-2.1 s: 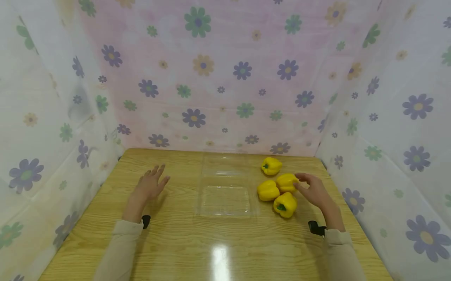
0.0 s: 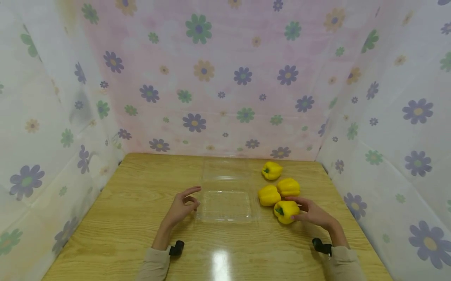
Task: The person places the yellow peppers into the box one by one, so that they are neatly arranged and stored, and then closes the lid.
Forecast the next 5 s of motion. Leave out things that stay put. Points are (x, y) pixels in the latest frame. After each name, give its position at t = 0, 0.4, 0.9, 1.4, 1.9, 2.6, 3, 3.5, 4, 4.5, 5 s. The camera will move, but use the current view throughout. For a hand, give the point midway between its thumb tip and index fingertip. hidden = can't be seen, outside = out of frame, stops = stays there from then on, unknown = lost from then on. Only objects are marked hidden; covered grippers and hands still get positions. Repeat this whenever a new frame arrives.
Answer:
yellow bell pepper: (286, 212) (287, 211) (287, 212) (288, 212) (291, 211) (289, 199) (286, 195) (278, 192) (267, 190) (251, 194) (240, 194)
right hand: (292, 208) (293, 208) (292, 209) (293, 209) (296, 209) (295, 199) (290, 194) (282, 192) (272, 191) (256, 194) (245, 193)

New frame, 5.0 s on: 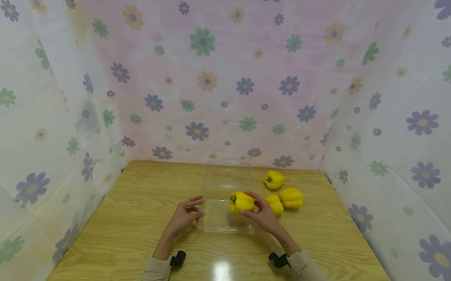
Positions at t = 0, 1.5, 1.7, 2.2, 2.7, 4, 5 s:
yellow bell pepper: (242, 203) (229, 202) (227, 203) (224, 205) (224, 203) (219, 202) (217, 202)
right hand: (246, 202) (232, 200) (230, 200) (226, 202) (225, 201) (224, 199) (221, 199)

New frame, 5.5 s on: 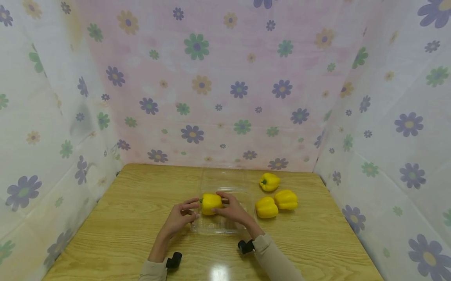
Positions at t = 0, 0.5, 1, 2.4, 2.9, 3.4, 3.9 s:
right hand: (218, 201) (233, 195) (255, 198) (274, 205) stops

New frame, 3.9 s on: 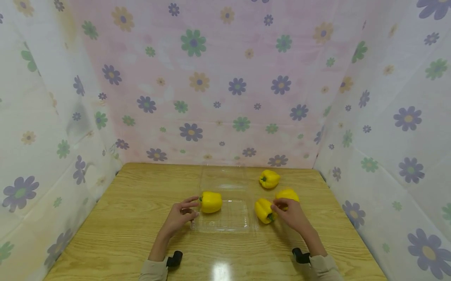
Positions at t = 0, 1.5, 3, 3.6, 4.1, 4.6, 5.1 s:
right hand: (276, 204) (274, 208) (272, 213) (272, 211) (276, 208) (277, 205) (275, 204)

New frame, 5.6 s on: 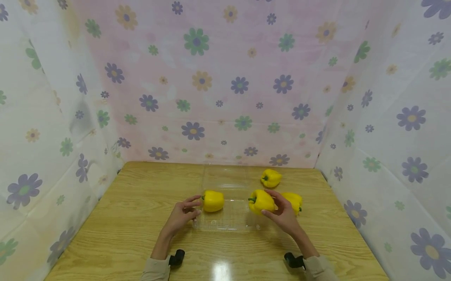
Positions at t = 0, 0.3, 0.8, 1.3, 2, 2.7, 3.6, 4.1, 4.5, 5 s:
yellow bell pepper: (262, 203) (253, 201) (244, 198) (240, 196) (236, 196) (235, 199) stops
right hand: (268, 201) (260, 200) (249, 197) (245, 194) (239, 193) stops

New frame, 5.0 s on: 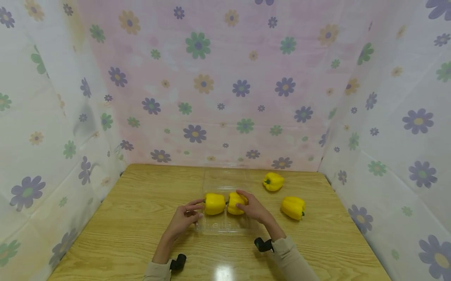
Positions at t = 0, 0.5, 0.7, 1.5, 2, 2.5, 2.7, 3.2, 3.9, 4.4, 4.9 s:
yellow bell pepper: (293, 208) (293, 208) (293, 208) (293, 208) (291, 208) (288, 211) (285, 212) stops
right hand: (240, 199) (242, 195) (250, 186) (291, 187) (297, 201) (301, 206) (299, 209) (291, 206) (287, 208) stops

